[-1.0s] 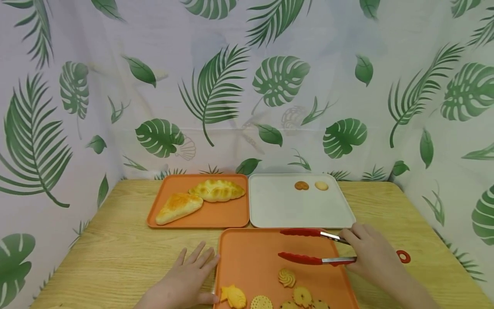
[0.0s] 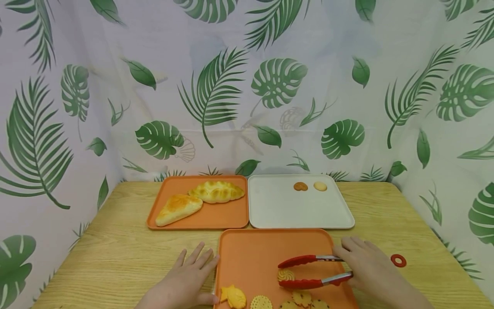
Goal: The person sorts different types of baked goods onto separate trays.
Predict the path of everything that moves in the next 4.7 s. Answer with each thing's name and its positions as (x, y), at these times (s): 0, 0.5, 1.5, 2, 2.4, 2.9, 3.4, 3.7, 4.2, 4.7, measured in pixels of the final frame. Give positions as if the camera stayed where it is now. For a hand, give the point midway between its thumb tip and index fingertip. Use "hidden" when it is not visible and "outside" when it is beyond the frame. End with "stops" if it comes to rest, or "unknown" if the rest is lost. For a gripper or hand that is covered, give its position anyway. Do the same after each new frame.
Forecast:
red-tipped metal tongs: (332, 269) (333, 259) (328, 205) (325, 189) (322, 185) (320, 185) (318, 186) (321, 186) (320, 196) (321, 218)
swirl butter cookie: (286, 276) (286, 266) (285, 207) (285, 188) stops
right hand: (339, 259) (339, 250) (335, 201) (330, 186) (327, 183) (325, 183) (323, 183) (325, 184) (327, 193) (326, 214)

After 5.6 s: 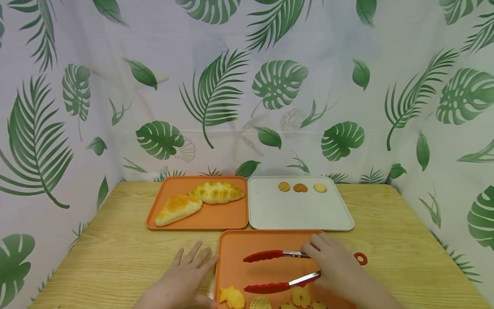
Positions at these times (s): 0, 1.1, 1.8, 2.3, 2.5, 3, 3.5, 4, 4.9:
red-tipped metal tongs: (301, 266) (287, 281) (299, 263) (298, 259) (296, 261) (300, 257) (307, 237) (307, 209) (294, 191)
fish-shaped cookie: (233, 297) (233, 296) (247, 274) (251, 265) (251, 265) (254, 263) (260, 240) (264, 208) (261, 190)
right hand: (308, 257) (295, 269) (306, 254) (306, 250) (305, 250) (307, 247) (313, 232) (315, 206) (303, 187)

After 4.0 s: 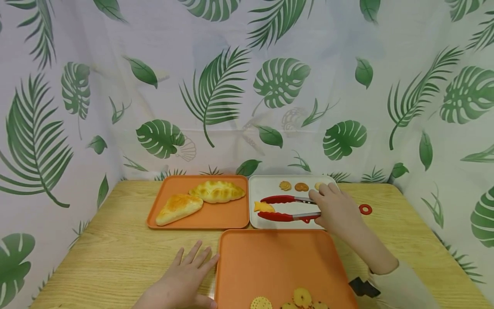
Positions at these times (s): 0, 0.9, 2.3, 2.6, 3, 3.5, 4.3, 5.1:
red-tipped metal tongs: (309, 209) (296, 190) (296, 188) (302, 195) (308, 212) (314, 238) (313, 272) (306, 277)
fish-shaped cookie: (265, 208) (262, 189) stops
right hand: (317, 206) (304, 187) (306, 187) (312, 194) (316, 209) (320, 234) (316, 265) (311, 265)

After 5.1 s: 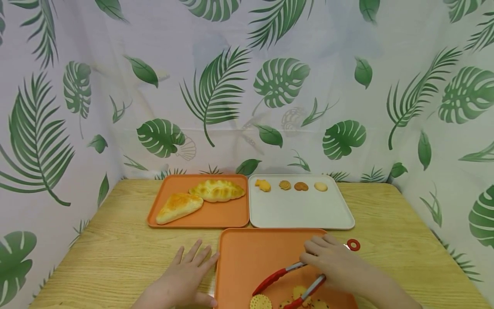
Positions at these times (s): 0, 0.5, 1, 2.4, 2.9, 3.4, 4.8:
red-tipped metal tongs: (306, 276) (309, 264) (320, 240) (372, 212) (372, 214) (374, 215) (364, 244)
round dotted cracker: (261, 303) (263, 289) (270, 253) (326, 199) (330, 203) stops
right hand: (311, 263) (315, 254) (324, 233) (374, 210) (375, 213) (377, 212) (364, 238)

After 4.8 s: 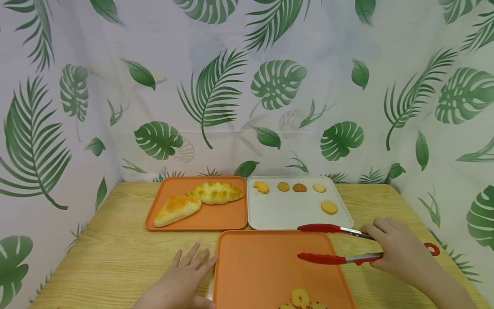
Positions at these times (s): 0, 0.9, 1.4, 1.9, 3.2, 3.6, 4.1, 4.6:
red-tipped metal tongs: (363, 245) (357, 287) (355, 281) (352, 260) (351, 216) (349, 214) (358, 216) (366, 238)
ring-shaped cookie: (300, 298) (300, 298) (299, 290) (297, 267) (307, 210) stops
right hand: (363, 239) (352, 279) (354, 274) (353, 253) (354, 212) (352, 211) (360, 213) (367, 234)

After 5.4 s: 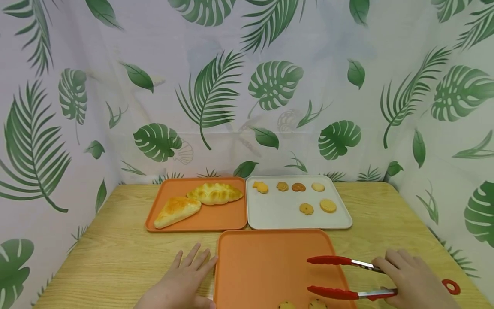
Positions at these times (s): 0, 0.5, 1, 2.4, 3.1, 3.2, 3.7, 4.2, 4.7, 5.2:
red-tipped metal tongs: (374, 281) (373, 295) (373, 295) (354, 238) (337, 212) (334, 209) (327, 205) (328, 207) (330, 222) (328, 249)
chocolate chip cookie: (317, 305) (317, 305) (317, 302) (306, 241) (294, 213) (292, 211) (289, 207) stops
right hand: (371, 272) (367, 287) (367, 290) (354, 232) (339, 208) (337, 206) (330, 202) (332, 203) (333, 217) (329, 240)

